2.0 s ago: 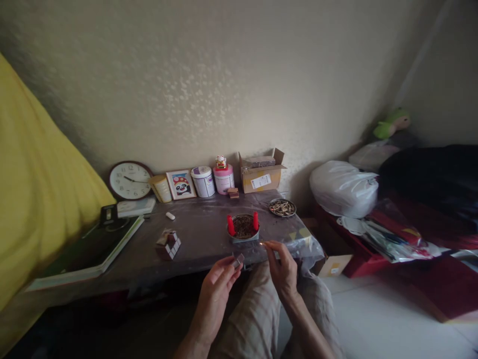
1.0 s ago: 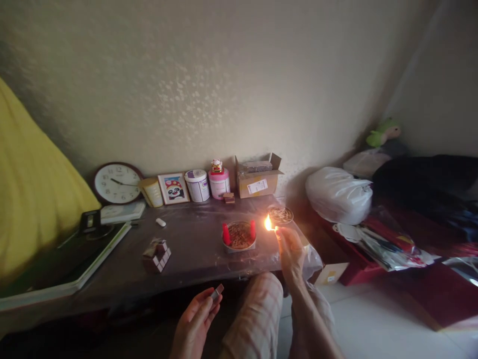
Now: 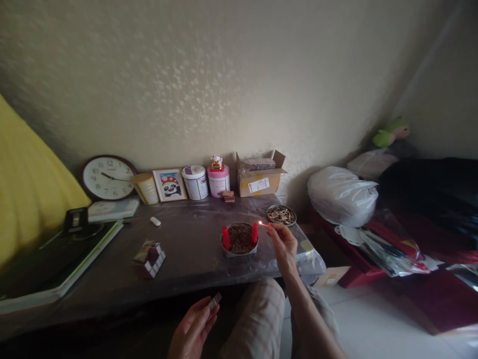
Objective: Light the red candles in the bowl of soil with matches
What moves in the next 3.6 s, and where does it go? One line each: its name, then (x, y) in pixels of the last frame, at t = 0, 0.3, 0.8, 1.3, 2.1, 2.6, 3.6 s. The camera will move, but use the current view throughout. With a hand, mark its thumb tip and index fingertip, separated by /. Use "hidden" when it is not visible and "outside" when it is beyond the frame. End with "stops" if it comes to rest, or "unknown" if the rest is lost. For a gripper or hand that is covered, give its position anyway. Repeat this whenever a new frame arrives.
wooden match: (264, 224) (260, 224) (259, 223) (259, 224) (259, 224) (264, 222) (303, 219)
right hand: (270, 227)/(269, 227) (266, 226)/(265, 227) (264, 224)/(263, 226) (264, 225)/(263, 227) (264, 225)/(263, 227) (271, 222)/(271, 226) (309, 224)/(307, 225)

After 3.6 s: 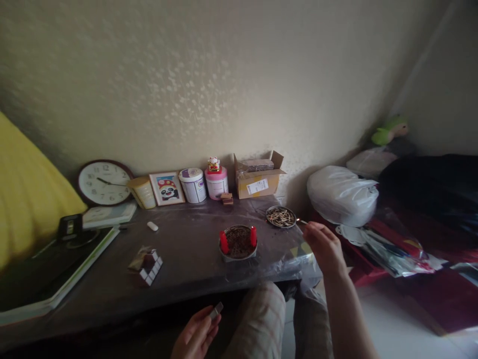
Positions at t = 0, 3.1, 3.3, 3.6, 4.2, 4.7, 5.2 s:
small brown matchbox: (216, 311) (220, 320) (220, 322) (222, 322) (223, 319) stops
right hand: (308, 226)/(306, 227) (228, 328)/(224, 317) (227, 329)/(224, 316) (225, 327)/(223, 316) (225, 321)/(223, 313) stops

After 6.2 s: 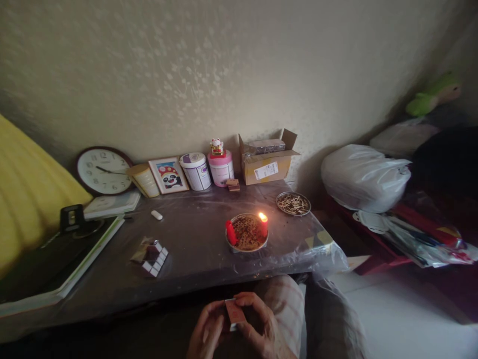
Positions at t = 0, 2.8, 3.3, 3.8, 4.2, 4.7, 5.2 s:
small brown matchbox: (235, 313) hidden hidden (233, 311) (238, 311) (239, 325) (240, 340)

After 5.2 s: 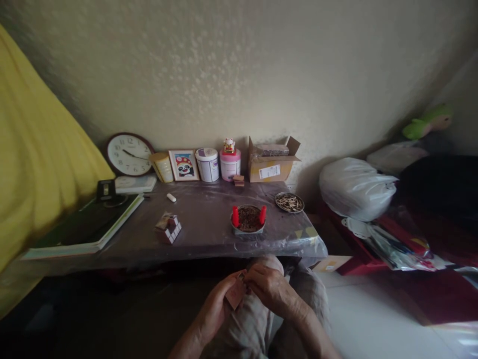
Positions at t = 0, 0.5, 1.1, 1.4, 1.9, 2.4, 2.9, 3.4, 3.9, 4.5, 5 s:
small brown matchbox: (237, 289) (237, 298) (235, 292) (236, 293) (234, 284) (233, 273) (233, 274) (235, 267) (234, 265) (236, 262) (237, 259)
wooden match: hidden hidden hidden (248, 281) (247, 264) hidden hidden hidden (256, 249) (243, 256) (245, 257)
right hand: (250, 278)/(244, 287) (253, 287)/(246, 298) (258, 276)/(253, 282) (252, 279)/(247, 287) (255, 264)/(252, 268) (238, 284)/(241, 262) (234, 288)/(238, 262) (240, 282)/(240, 264) (264, 255)/(262, 248) (250, 266)/(245, 259) (252, 265)/(246, 260)

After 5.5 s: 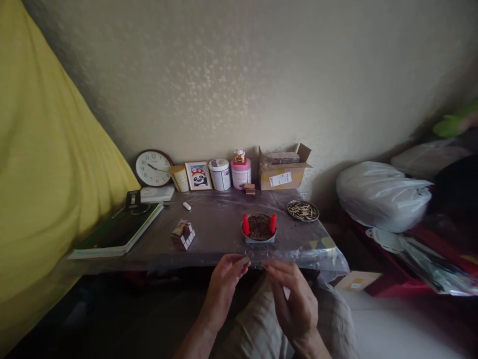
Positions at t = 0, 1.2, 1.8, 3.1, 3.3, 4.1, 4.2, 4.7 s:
small brown matchbox: (246, 264) (232, 264) (231, 262) (230, 261) (229, 261) (226, 263) stops
wooden match: (258, 263) (289, 223) (282, 217) (278, 216) (279, 216) (259, 214) (256, 216) (249, 215)
left hand: (243, 260)/(245, 259) (226, 264)/(230, 263) (225, 263)/(228, 262) (224, 262)/(227, 261) (224, 262)/(226, 261) (222, 261)/(225, 262) (221, 262)/(224, 262) (217, 262)/(221, 262)
right hand: (267, 271)/(259, 265) (297, 225)/(294, 224) (289, 220)/(288, 221) (285, 218)/(283, 218) (285, 217)/(284, 218) (266, 217)/(265, 220) (261, 217)/(260, 219) (255, 216)/(253, 217)

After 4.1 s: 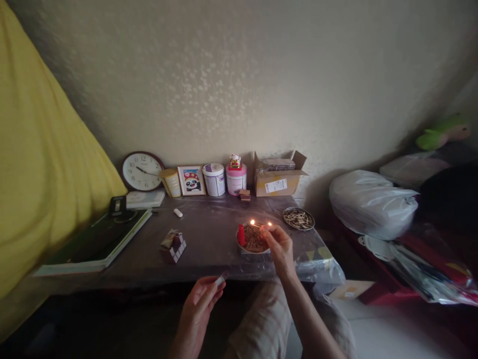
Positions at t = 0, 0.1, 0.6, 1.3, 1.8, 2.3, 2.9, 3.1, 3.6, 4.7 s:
wooden match: (256, 225) (252, 227) (245, 225) stops
right hand: (263, 229)/(262, 231) (258, 229)/(257, 230) (251, 227)/(249, 227) (251, 227)/(248, 228) (252, 230)/(250, 230) (250, 229)/(248, 231) (246, 227)/(246, 231) stops

